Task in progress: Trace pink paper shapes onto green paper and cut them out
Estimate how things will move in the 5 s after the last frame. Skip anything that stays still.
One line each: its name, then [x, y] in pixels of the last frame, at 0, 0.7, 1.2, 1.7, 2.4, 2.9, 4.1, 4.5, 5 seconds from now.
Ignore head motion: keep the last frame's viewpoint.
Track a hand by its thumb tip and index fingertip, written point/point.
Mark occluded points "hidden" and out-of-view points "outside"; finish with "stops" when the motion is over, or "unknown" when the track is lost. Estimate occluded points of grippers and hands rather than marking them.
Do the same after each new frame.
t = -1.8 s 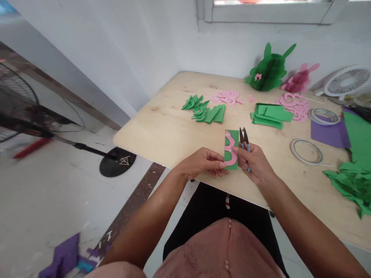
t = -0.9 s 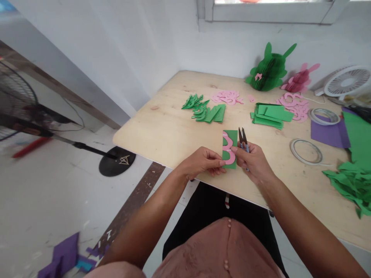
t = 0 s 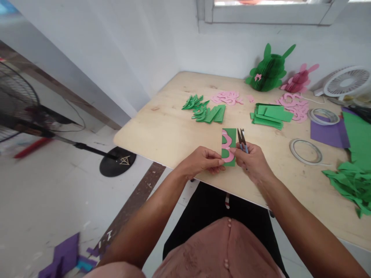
folded green paper with pink template: [228, 148] [228, 147] [228, 147] [228, 148] [229, 147] [228, 147] [228, 148] [226, 146] [217, 137]
small blue-handled snips: [243, 144] [243, 143] [242, 143] [243, 143] [243, 143] [243, 143] [242, 145] [242, 143] [231, 149]
left hand: [228, 164]/[227, 166] [228, 163]/[227, 167] [228, 163]/[225, 167] [228, 163]/[225, 168] [228, 163]/[226, 167] [228, 163]/[226, 166] [232, 147]/[225, 150] [230, 144]/[221, 148] [222, 134]/[213, 139]
right hand: [228, 150]/[238, 152] [228, 150]/[237, 152] [228, 150]/[237, 152] [229, 150]/[237, 152] [228, 150]/[238, 152] [229, 150]/[237, 151] [228, 149]/[235, 152] [230, 147]/[233, 152] [230, 146]/[224, 158]

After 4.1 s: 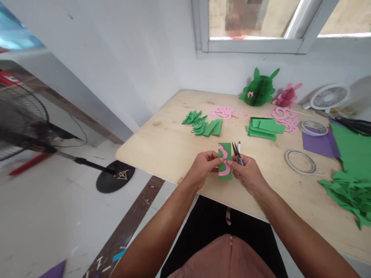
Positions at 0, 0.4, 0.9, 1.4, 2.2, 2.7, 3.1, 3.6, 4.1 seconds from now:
folded green paper with pink template: [225, 161] [223, 159] [214, 150] [217, 151] [219, 150] stops
small blue-handled snips: [238, 157] [237, 155] [228, 161] [229, 162] [233, 168] stops
left hand: [228, 160]/[222, 162] [226, 157]/[218, 161] [218, 148]/[211, 153] [222, 149]/[214, 153] [223, 146]/[215, 151] stops
right hand: [225, 161]/[232, 164] [227, 159]/[230, 164] [226, 159]/[222, 171] [226, 158]/[225, 172] [228, 155]/[231, 173] [229, 155]/[225, 170] stops

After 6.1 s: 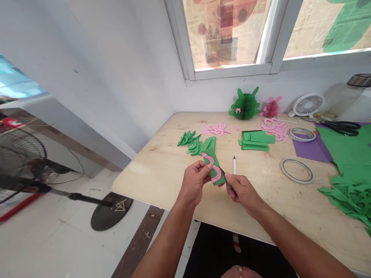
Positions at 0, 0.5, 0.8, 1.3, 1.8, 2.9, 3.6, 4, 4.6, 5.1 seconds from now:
small blue-handled snips: [229, 185] [229, 183] [230, 184] [229, 184] [230, 183] [228, 181] [225, 177] stops

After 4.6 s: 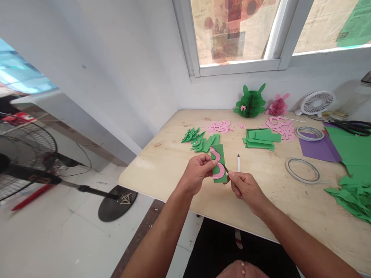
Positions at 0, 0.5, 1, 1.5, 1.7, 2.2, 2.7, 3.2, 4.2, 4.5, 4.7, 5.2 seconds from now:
right hand: [228, 171]/[226, 187] [228, 171]/[230, 187] [229, 171]/[235, 189] [228, 172]/[236, 190] [228, 172]/[231, 188] [228, 172]/[229, 188] [228, 173]/[226, 187] [229, 172]/[226, 187] [228, 173]/[233, 190] [228, 171]/[234, 189] [228, 172]/[228, 188] [227, 173]/[225, 188]

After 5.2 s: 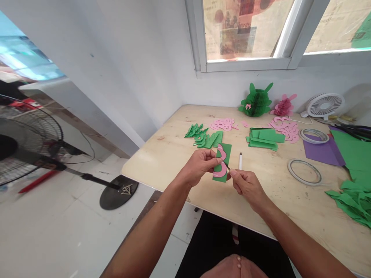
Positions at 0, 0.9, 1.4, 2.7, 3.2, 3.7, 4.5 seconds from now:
folded green paper with pink template: [223, 162] [222, 163] [222, 163] [221, 165] [220, 164] [222, 172] [233, 180]
small blue-handled snips: [230, 170] [230, 169] [229, 169] [228, 172] [229, 173] [246, 166] [246, 167]
left hand: [226, 160]/[218, 163] [227, 161]/[217, 164] [227, 161]/[216, 165] [226, 162]/[216, 165] [223, 162]/[213, 165] [227, 170]/[217, 173] [239, 178]/[231, 181]
right hand: [230, 170]/[226, 184] [229, 169]/[226, 183] [229, 169]/[226, 184] [228, 171]/[224, 184] [228, 172]/[225, 184] [233, 167]/[233, 166] [233, 169]/[237, 176]

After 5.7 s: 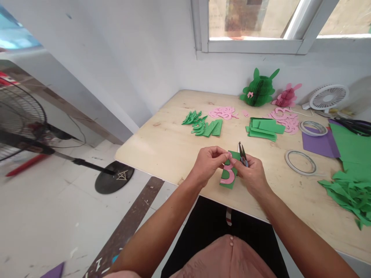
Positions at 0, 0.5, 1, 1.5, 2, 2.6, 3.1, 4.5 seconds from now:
folded green paper with pink template: [230, 169] [229, 169] [230, 169] [230, 169] [230, 169] [230, 170] [230, 170] [225, 162]
left hand: [236, 155]/[230, 158] [236, 156]/[230, 159] [236, 156]/[230, 160] [236, 155]/[230, 159] [234, 156]/[230, 160] [234, 156]/[230, 160] [234, 156]/[229, 160] [226, 149]/[223, 152]
right hand: [230, 159]/[229, 163] [230, 159]/[230, 164] [230, 159]/[232, 166] [230, 159]/[233, 166] [230, 159]/[232, 165] [229, 159]/[231, 164] [230, 160]/[230, 164] [242, 151]/[233, 159]

